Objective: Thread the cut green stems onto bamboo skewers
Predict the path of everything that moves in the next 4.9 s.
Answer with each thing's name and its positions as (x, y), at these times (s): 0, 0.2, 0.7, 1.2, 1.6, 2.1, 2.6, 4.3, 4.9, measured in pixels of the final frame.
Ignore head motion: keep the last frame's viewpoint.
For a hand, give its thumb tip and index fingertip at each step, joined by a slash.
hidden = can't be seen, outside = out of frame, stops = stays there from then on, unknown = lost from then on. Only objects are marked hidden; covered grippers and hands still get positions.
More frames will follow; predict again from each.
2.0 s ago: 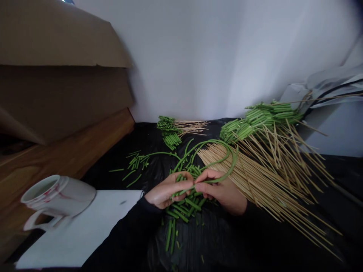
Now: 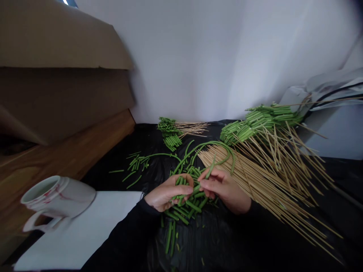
green stem: (209, 173) (208, 172) (200, 176) (195, 185) (198, 183) (196, 184) hidden hidden hidden
handful of cut green stem pieces: (180, 189) (181, 189) (179, 187) (177, 184) (181, 187) (182, 188) (169, 175) hidden hidden
left hand: (196, 189)/(190, 189) (196, 186)/(194, 189) (193, 179)/(189, 186) (191, 177)/(188, 180) (198, 189)/(193, 188) (200, 189)/(196, 190) (176, 162)/(172, 166) (104, 250)/(106, 247) (165, 194)/(162, 197)
right hand: (199, 182)/(199, 181) (202, 178)/(201, 180) (204, 173)/(207, 175) (196, 186)/(198, 184) (200, 179)/(199, 177) (197, 183)/(196, 184) (195, 186)/(195, 188) (198, 180)/(198, 187) (196, 180)/(197, 188)

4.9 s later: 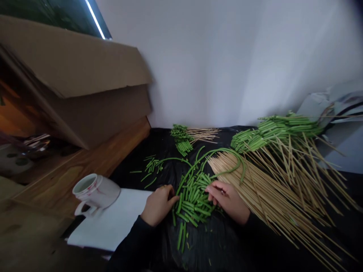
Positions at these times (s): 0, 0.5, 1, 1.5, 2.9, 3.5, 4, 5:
long curved green stem: (206, 155) (207, 149) (212, 142) (219, 143) (243, 166) (237, 157) (245, 166) (250, 170)
handful of cut green stem pieces: hidden hidden hidden hidden (187, 166) (191, 172) (195, 177) (187, 168)
left hand: (178, 195)/(175, 198) (176, 192)/(171, 193) (202, 170)/(200, 175) (207, 189)/(206, 190) (188, 158)/(191, 162) (203, 174)/(207, 193) (204, 171)/(202, 179) (187, 157)/(188, 163)
right hand: (206, 186)/(206, 194) (206, 185)/(208, 193) (216, 171)/(211, 173) (210, 171)/(211, 175) (212, 180)/(213, 177) (217, 174)/(216, 174) (220, 171)/(222, 173) (207, 180)/(208, 181)

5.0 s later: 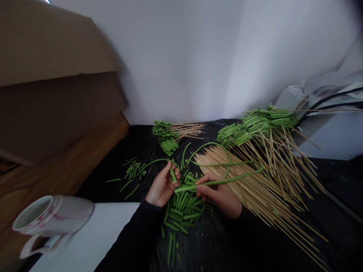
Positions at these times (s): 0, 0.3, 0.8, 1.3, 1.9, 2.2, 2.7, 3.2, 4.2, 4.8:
long curved green stem: (241, 177) (228, 165) (230, 169) (227, 195) (225, 154) (222, 159) (229, 177) (226, 175) (222, 173) (223, 177)
handful of cut green stem pieces: (173, 174) (182, 184) (182, 181) (177, 184) (177, 182) (186, 187) (180, 178) (177, 182) (184, 185) (174, 183)
left hand: (172, 161)/(174, 168) (195, 183)/(195, 191) (194, 182)/(190, 185) (185, 169)/(181, 178) (183, 171)/(186, 174) (204, 195)/(199, 194) (192, 179)/(187, 180) (183, 169)/(183, 178) (200, 191)/(195, 190) (180, 167)/(181, 173)
right hand: (195, 188)/(196, 187) (198, 185)/(198, 187) (207, 175)/(209, 176) (191, 193)/(192, 188) (201, 177)/(203, 181) (198, 183)/(201, 186) (202, 180)/(206, 183) (201, 182)/(201, 184) (205, 179)/(206, 179) (200, 185)/(202, 184)

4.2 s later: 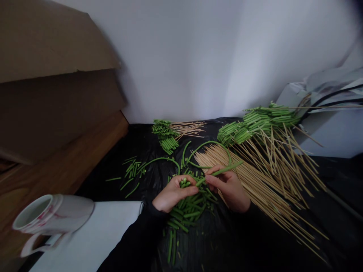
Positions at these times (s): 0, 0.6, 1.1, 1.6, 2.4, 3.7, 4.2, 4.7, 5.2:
long curved green stem: (222, 171) (224, 175) (221, 171) (231, 170) (231, 171) (220, 174) (222, 174) (223, 176) (222, 177)
handful of cut green stem pieces: (184, 184) (174, 181) (185, 184) (187, 186) (185, 185) (188, 190) (186, 181) (172, 175) (186, 184)
left hand: (200, 189)/(195, 188) (180, 165)/(181, 171) (201, 188)/(197, 188) (203, 190)/(200, 193) (203, 187)/(201, 190) (204, 194)/(206, 201) (198, 181)/(196, 181) (173, 161)/(175, 166) (199, 184)/(195, 188)
right hand: (205, 178)/(207, 178) (201, 184)/(202, 182) (211, 174)/(208, 172) (208, 173)/(211, 175) (207, 175)/(211, 179) (206, 186)/(205, 186) (207, 180)/(208, 178) (198, 190)/(198, 187) (201, 196)/(200, 191)

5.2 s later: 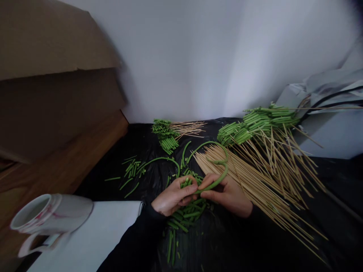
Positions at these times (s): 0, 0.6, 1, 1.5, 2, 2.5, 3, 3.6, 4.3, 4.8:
long curved green stem: (222, 177) (217, 168) (228, 164) (253, 181) (249, 184) (241, 180) (232, 178) (224, 165) (224, 181) (217, 176)
handful of cut green stem pieces: (186, 184) (187, 196) (184, 185) (164, 177) (187, 188) (183, 183) (172, 181) (185, 194) (182, 187) (178, 184)
left hand: (199, 184)/(195, 188) (204, 202)/(206, 212) (197, 183)/(193, 188) (169, 160)/(167, 168) (204, 194)/(201, 198) (194, 177)/(193, 182) (179, 167)/(179, 171) (201, 192)/(200, 193) (189, 172)/(188, 178) (183, 169)/(185, 171)
right hand: (201, 196)/(200, 191) (211, 187)/(208, 188) (208, 185)/(206, 182) (204, 182)/(201, 182) (203, 186)/(203, 180) (205, 178)/(206, 175) (200, 187)/(202, 186) (207, 179)/(206, 178) (204, 182)/(206, 182) (204, 184)/(206, 187)

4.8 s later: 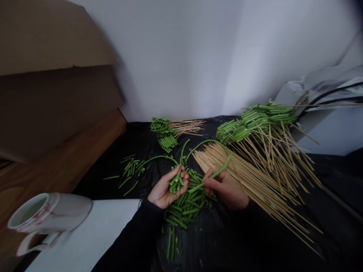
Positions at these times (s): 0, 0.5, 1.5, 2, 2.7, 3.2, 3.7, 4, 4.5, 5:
long curved green stem: (216, 174) (212, 174) (209, 176) (202, 185) (203, 192) (199, 178) (191, 188) (191, 187) hidden hidden
handful of cut green stem pieces: (176, 182) (187, 194) (184, 189) (177, 183) (185, 196) (182, 190) (179, 190) (178, 189) (183, 185) (173, 175)
left hand: (182, 167)/(183, 169) (201, 193)/(198, 196) (195, 178)/(193, 182) (186, 168)/(183, 177) (200, 196)/(199, 200) (197, 185)/(193, 185) (191, 176)/(189, 181) (192, 183)/(190, 185) (198, 190)/(192, 185) (182, 169)/(179, 163)
right hand: (203, 181)/(204, 185) (202, 185)/(203, 185) (206, 179)/(208, 177) (198, 190)/(201, 187) (208, 179)/(206, 183) (206, 176)/(205, 175) (198, 188)/(197, 187) (199, 189)/(192, 186) (200, 187)/(200, 195) (211, 169)/(210, 178)

